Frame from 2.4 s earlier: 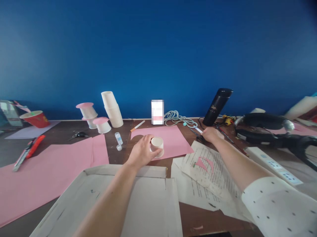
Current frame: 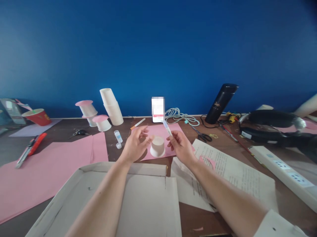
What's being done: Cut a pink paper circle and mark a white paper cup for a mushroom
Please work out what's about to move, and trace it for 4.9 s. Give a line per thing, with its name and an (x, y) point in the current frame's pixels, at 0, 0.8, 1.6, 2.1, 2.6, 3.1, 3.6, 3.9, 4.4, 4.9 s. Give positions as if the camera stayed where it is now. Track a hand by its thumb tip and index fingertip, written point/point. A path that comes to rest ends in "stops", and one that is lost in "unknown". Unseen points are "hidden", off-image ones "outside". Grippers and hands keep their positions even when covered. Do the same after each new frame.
white marker pen: (169, 131) (159, 139) (157, 137) (155, 138) (157, 140) (157, 140) (157, 140) (158, 140) (156, 140) (152, 144)
light purple pen cap: (165, 124) (151, 135) (148, 132) (146, 134) (149, 135) (149, 135) (149, 136) (150, 136) (148, 134) (130, 127)
left hand: (153, 137)/(149, 127) (148, 130)/(149, 133) (144, 128)/(146, 132) (143, 128)/(144, 134) (146, 129)/(151, 130) (148, 128)/(150, 132) (148, 128)/(151, 134) (148, 128)/(151, 133) (148, 127)/(152, 134) (126, 122)/(132, 124)
right hand: (170, 136)/(169, 135) (164, 144)/(159, 140) (164, 142)/(161, 140) (161, 144)/(160, 142) (163, 144)/(161, 147) (161, 145)/(164, 145) (162, 143)/(165, 151) (163, 141)/(167, 154) (159, 144)/(161, 149) (159, 148)/(161, 158)

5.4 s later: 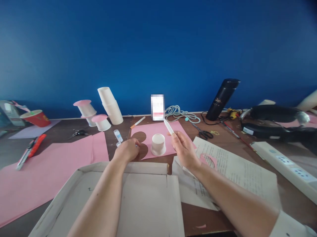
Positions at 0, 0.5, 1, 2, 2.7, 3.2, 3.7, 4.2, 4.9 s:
white marker pen: (170, 130) (175, 128) (188, 125) (183, 135) (165, 153) (163, 155) (162, 154) (166, 152) (171, 146)
left hand: (139, 148)/(140, 145) (157, 137)/(153, 125) (163, 144)/(157, 133) (162, 144)/(158, 136) stops
right hand: (174, 134)/(169, 136) (177, 132)/(179, 129) (187, 123)/(187, 122) (183, 129)/(183, 132) (164, 155)/(161, 155) (163, 157)/(157, 155) (162, 157)/(158, 155) (167, 154)/(165, 156) (170, 145)/(169, 147)

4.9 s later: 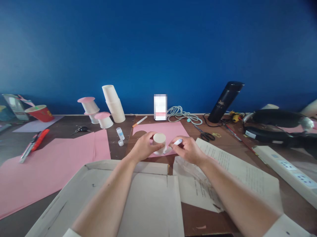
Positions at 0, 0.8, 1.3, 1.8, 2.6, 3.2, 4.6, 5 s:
white marker pen: (173, 145) (176, 140) (175, 137) (175, 136) (172, 135) (168, 130) (156, 128) (154, 128)
right hand: (172, 144)/(171, 147) (174, 138)/(174, 142) (174, 135)/(176, 141) (173, 134)/(174, 139) (173, 132)/(174, 136) (168, 128)/(169, 131) (153, 133)/(157, 132) (151, 135)/(154, 135)

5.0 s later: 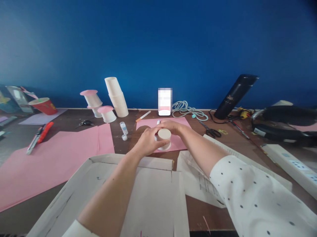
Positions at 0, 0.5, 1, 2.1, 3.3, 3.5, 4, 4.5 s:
short white paper cup: (164, 139) (164, 139) (164, 138) (164, 138) (164, 139) (161, 131) (143, 116) (141, 107)
white marker pen: (158, 124) (188, 126) (167, 157) (168, 152) (202, 115) (198, 124) (190, 126) (186, 127)
left hand: (166, 141)/(165, 131) (168, 141)/(165, 134) (169, 141)/(165, 133) (169, 141)/(165, 134) (168, 140)/(164, 132) (161, 130)/(158, 122) (145, 120)/(134, 112) (144, 106)/(136, 98)
right hand: (156, 130)/(158, 131) (187, 121)/(184, 124) (167, 160)/(159, 155) (166, 155)/(160, 151) (204, 119)/(200, 112) (195, 125)/(193, 120) (189, 132)/(186, 125) (184, 135)/(181, 126)

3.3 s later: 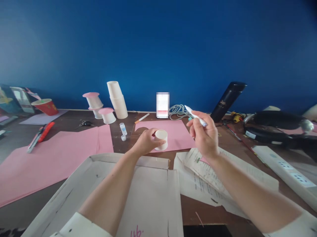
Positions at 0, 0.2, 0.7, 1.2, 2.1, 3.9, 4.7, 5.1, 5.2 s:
short white paper cup: (161, 140) (159, 131) (143, 117) (141, 108) (137, 110) (135, 113) stops
white marker pen: (195, 117) (192, 126) (185, 128) (182, 128) (175, 132) (177, 131) (173, 134) stops
light purple pen cap: hidden hidden (143, 142) (143, 142) (143, 142) (143, 142) (153, 136) (155, 136) (156, 136)
left hand: (164, 140)/(162, 133) (159, 130)/(156, 123) (144, 121)/(134, 114) (143, 109)/(136, 101) (140, 109)/(134, 106) (141, 137)/(140, 141) (153, 136)/(153, 135) (154, 136)/(157, 135) (154, 136)/(157, 135)
right hand: (197, 121)/(193, 114) (190, 126)/(188, 121) (184, 132)/(182, 126) (180, 136)/(177, 128) (175, 137)/(170, 130) (178, 138)/(173, 129) (177, 135)/(171, 131) stops

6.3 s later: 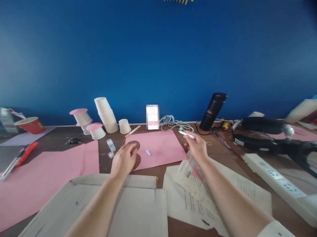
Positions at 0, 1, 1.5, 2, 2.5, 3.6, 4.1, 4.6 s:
white marker pen: (187, 135) (170, 141) (166, 145) (165, 146) (167, 144) (181, 141) stops
light purple pen cap: (148, 153) (143, 142) (148, 144) (149, 145) (151, 145) (169, 147) stops
black-handled scissors: (196, 143) (196, 143) (196, 143) (196, 143) (196, 143) (196, 142) (204, 126) (194, 128)
left hand: (135, 149)/(137, 145) (145, 142)/(144, 140) (146, 142)/(145, 143) (150, 145)/(150, 144) (150, 143)/(150, 142) (135, 150)/(136, 153) (136, 150)/(137, 153) (141, 140)/(143, 138)
right hand: (185, 134)/(185, 131) (174, 142)/(170, 139) (170, 147)/(166, 142) (170, 146)/(165, 142) (171, 143)/(166, 141) (196, 146)/(196, 142) (203, 134)/(206, 127) (191, 136)/(194, 127)

